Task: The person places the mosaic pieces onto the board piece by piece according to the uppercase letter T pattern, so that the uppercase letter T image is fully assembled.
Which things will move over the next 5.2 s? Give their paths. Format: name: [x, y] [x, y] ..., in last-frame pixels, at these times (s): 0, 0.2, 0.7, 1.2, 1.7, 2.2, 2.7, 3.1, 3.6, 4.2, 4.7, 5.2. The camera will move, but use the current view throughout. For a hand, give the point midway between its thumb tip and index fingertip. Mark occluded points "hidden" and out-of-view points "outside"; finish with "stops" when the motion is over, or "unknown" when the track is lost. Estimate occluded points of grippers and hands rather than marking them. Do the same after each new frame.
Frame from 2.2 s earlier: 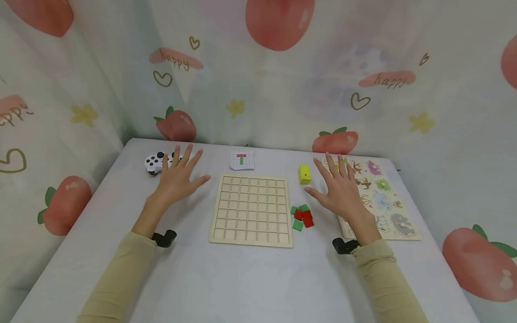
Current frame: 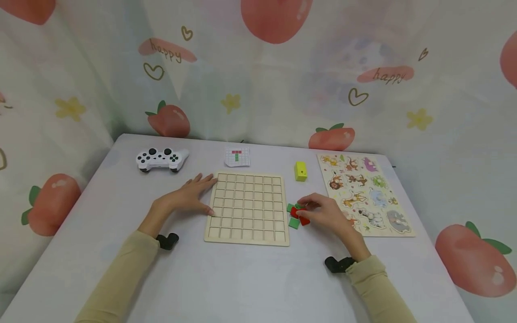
red square mosaic tile: [295, 213] [296, 213] [296, 212] [296, 213] [295, 213] [286, 200] [274, 187] [264, 183] [252, 182] [242, 185] stops
right hand: [307, 207] [305, 209] [302, 212] [302, 214] [301, 211] [294, 195] [283, 183] [274, 181] [262, 181] [251, 183] stops

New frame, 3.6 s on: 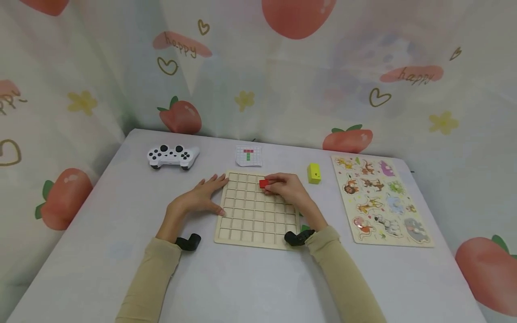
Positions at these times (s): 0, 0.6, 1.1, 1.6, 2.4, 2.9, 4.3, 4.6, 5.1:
red square mosaic tile: [264, 183] [253, 185] stops
red square mosaic tile: [316, 224] [316, 224] [316, 224] [316, 224] [316, 224] [316, 224] [316, 219] [310, 214] [297, 204]
right hand: [275, 182] [263, 184] [261, 185] [266, 186] [300, 202] [316, 212] [323, 217] [318, 211] [307, 201]

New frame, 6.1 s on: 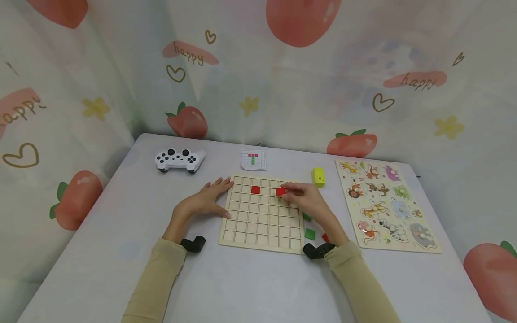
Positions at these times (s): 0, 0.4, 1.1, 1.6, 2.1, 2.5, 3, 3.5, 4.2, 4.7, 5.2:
red square mosaic tile: [280, 192] [275, 189] [266, 189] stops
right hand: [291, 191] [285, 189] [277, 188] [276, 190] [281, 192] [294, 199] [310, 212] [322, 223] [336, 235] [336, 237] [336, 230]

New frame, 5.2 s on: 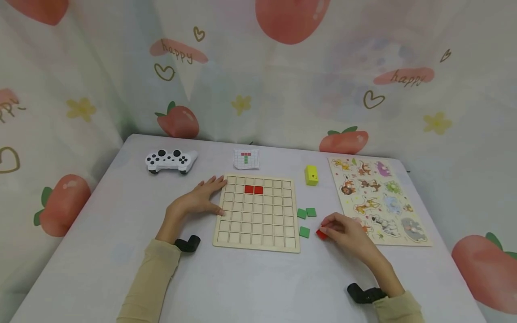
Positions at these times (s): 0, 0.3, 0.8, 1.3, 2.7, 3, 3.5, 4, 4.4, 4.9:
red square mosaic tile: [322, 233] [315, 225] [304, 213] [293, 204] [272, 189] [269, 190] stops
right hand: [330, 227] [324, 219] [314, 210] [305, 202] [282, 188] [279, 188] [279, 190] [282, 190] [292, 192] [305, 201]

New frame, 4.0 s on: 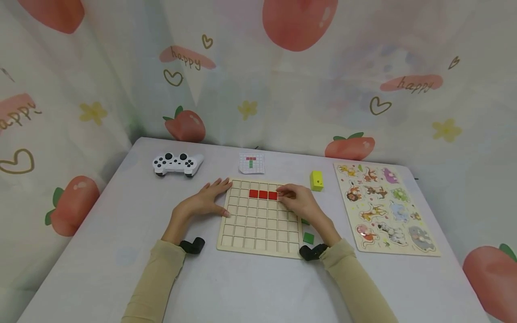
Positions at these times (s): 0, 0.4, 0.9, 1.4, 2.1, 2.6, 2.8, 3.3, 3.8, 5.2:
green square mosaic tile: [305, 221] [305, 221] [305, 221] [305, 221] [306, 219] [307, 218] [307, 216] [303, 214] [292, 204] [268, 197]
right hand: [287, 195] [297, 197] [310, 206] [314, 215] [314, 218] [313, 218] [314, 216] [311, 206] [303, 200] [278, 195]

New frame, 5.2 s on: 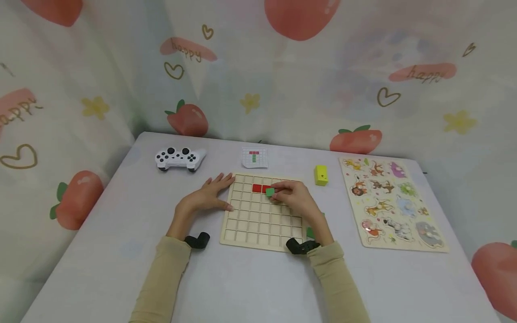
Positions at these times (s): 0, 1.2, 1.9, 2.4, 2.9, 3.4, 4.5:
right hand: [282, 191] [277, 195] [281, 190] [301, 192] [320, 199] [329, 208] [326, 211]

